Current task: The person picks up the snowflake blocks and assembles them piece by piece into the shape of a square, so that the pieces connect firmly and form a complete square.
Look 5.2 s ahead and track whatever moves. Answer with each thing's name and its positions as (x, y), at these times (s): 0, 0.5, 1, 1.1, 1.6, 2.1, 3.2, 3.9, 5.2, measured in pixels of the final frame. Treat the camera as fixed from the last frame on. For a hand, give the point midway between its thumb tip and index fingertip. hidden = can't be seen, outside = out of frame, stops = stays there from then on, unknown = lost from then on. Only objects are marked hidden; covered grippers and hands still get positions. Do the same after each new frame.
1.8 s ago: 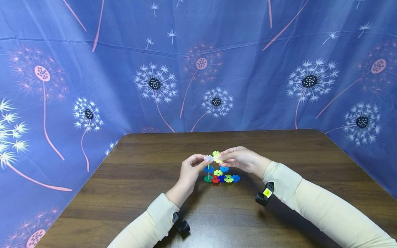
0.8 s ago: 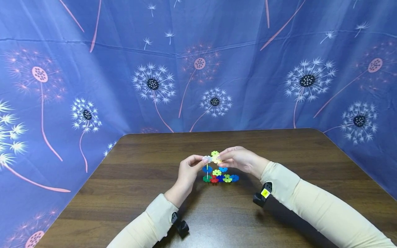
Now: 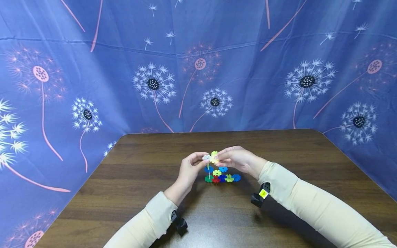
left hand: (213, 159) (221, 160) stops
right hand: (219, 159) (221, 158) (230, 151) (230, 152) (230, 158) (230, 162) (232, 156) (229, 158) (226, 159)

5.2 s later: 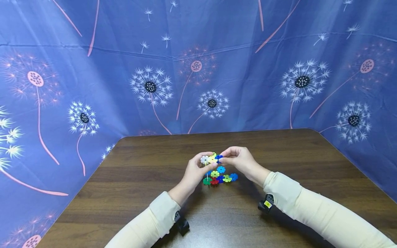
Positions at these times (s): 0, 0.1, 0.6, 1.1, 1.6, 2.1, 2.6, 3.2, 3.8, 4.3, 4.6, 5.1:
right hand: (223, 160) (223, 160) (223, 161) (230, 153) (226, 154) (224, 157) (225, 159) (226, 157) (229, 156) (228, 158) stops

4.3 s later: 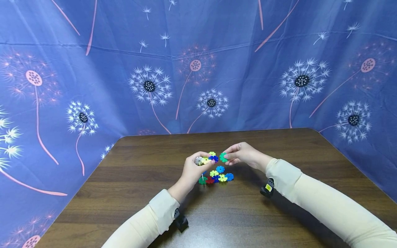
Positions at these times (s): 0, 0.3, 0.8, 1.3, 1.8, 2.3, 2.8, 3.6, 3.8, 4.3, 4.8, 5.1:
yellow-green snowflake block: (212, 154) (212, 154) (212, 154) (212, 154) (212, 154) (212, 154) (212, 154) (212, 153) (212, 154) (214, 153) (217, 151) (221, 150)
right hand: (227, 157) (226, 157) (226, 159) (224, 160) (225, 155) (223, 151) (217, 152) (217, 154) (217, 155) (218, 156) (221, 152) (224, 151)

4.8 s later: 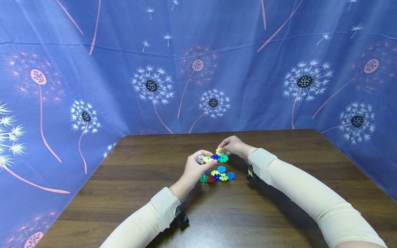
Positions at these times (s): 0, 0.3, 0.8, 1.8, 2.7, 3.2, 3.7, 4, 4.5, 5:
dark blue snowflake block: (215, 157) (214, 158) (215, 156) (216, 156) (216, 157) (216, 157) (215, 158) (216, 157) (212, 155) (206, 155)
green snowflake block: (223, 158) (222, 158) (222, 157) (223, 157) (224, 159) (225, 158) (223, 159) (224, 158) (219, 154) (213, 152)
yellow-green snowflake block: (219, 151) (222, 150) (229, 152) (230, 155) (231, 157) (231, 156) (229, 157) (229, 155) (226, 153) (219, 150)
left hand: (220, 160) (218, 159) (218, 158) (221, 158) (228, 160) (229, 160) (228, 160) (232, 159) (228, 156) (220, 153)
right hand: (222, 152) (226, 151) (233, 152) (235, 156) (235, 158) (234, 158) (234, 157) (233, 156) (235, 155) (230, 158)

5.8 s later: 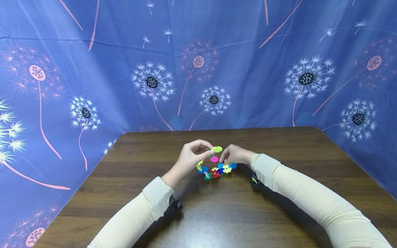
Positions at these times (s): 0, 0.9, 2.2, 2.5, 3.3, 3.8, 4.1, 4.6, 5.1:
multicolored snowflake block assembly: (207, 174) (208, 176) (215, 180) (218, 179) (221, 178) stops
dark blue snowflake block: hidden (202, 157) (203, 163) (205, 163) (207, 166) (207, 168) (207, 167) hidden hidden
yellow-green snowflake block: (217, 149) (209, 147) (205, 151) (205, 152) (204, 155) (205, 157) (205, 158) (203, 161) (202, 162)
light blue snowflake block: (221, 165) (221, 157) (213, 153) (214, 154) (212, 157) (212, 159) stops
left hand: (217, 151) (209, 149) (206, 155) (207, 154) (209, 157) (210, 160) (212, 160) (216, 161) (216, 163)
right hand: (227, 165) (224, 156) (218, 152) (218, 152) (215, 155) (214, 157) (215, 158) (216, 158) (225, 140)

